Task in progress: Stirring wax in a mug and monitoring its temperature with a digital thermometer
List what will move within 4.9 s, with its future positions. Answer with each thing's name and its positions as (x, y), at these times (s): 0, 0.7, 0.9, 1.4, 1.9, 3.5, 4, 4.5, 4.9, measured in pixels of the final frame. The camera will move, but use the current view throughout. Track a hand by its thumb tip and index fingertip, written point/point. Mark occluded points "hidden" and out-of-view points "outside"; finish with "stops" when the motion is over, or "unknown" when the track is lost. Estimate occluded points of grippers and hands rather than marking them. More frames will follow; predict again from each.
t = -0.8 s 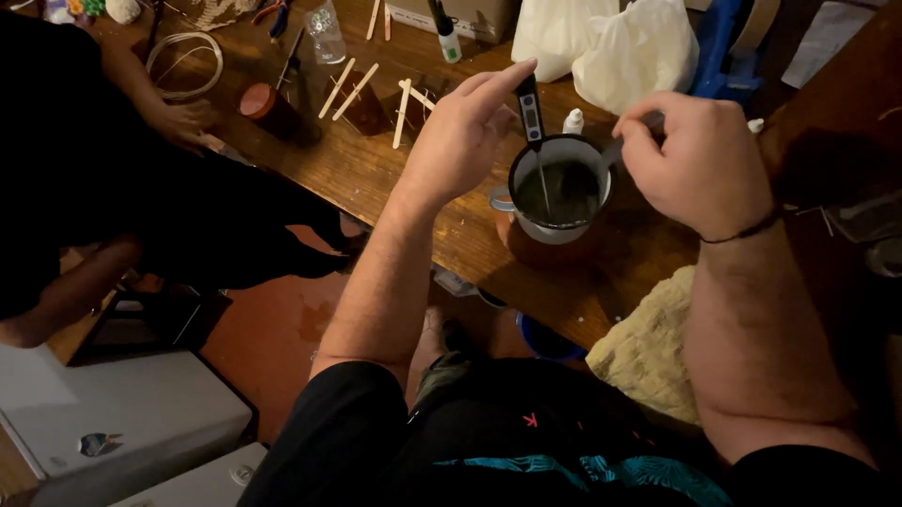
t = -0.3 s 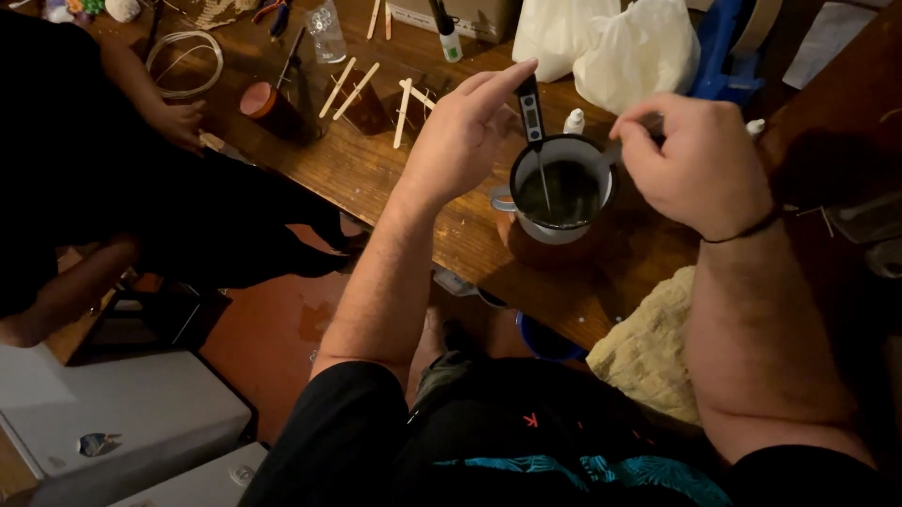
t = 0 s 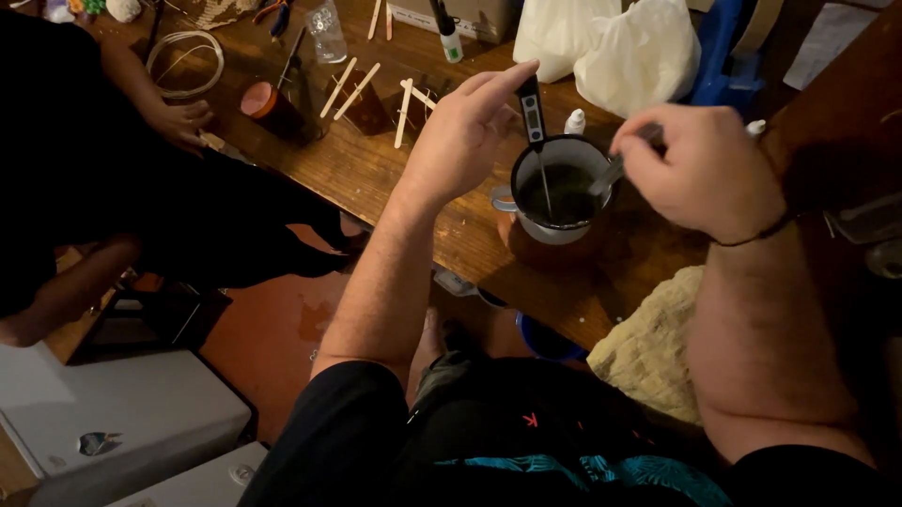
digital probe thermometer: (533, 120) (535, 120) (536, 121) (539, 121) (550, 120) (600, 122) (588, 120) (574, 115) (563, 112)
metal stirring spoon: (610, 173) (596, 165) (612, 171) (620, 161) (612, 155) hidden (624, 167) (622, 153) (628, 156)
left hand: (491, 118)/(533, 66) (492, 115)/(539, 66) (484, 121)/(537, 69) (482, 124)/(541, 69) (529, 104)/(560, 56) (588, 106)/(599, 64) (581, 102)/(599, 73) (560, 100)/(580, 67) (548, 98)/(568, 66)
right hand: (631, 140)/(616, 153) (613, 143)/(598, 159) (631, 139)/(615, 153) (641, 130)/(623, 144) (622, 130)/(615, 130) unknown

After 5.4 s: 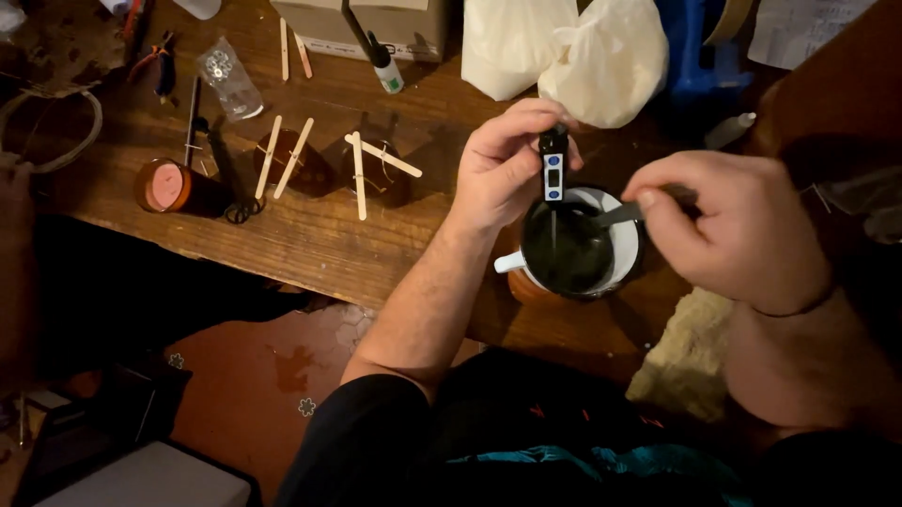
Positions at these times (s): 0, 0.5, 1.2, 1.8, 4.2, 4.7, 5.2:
metal stirring spoon: (624, 213) (612, 216) (641, 219) (631, 204) hidden hidden hidden
yellow cloth: (684, 355) (684, 355) (684, 355) (684, 355) hidden hidden (412, 477)
left hand: (533, 161)/(549, 124) (534, 155)/(549, 120) (533, 159)/(547, 128) (533, 159)/(548, 127) outside outside outside

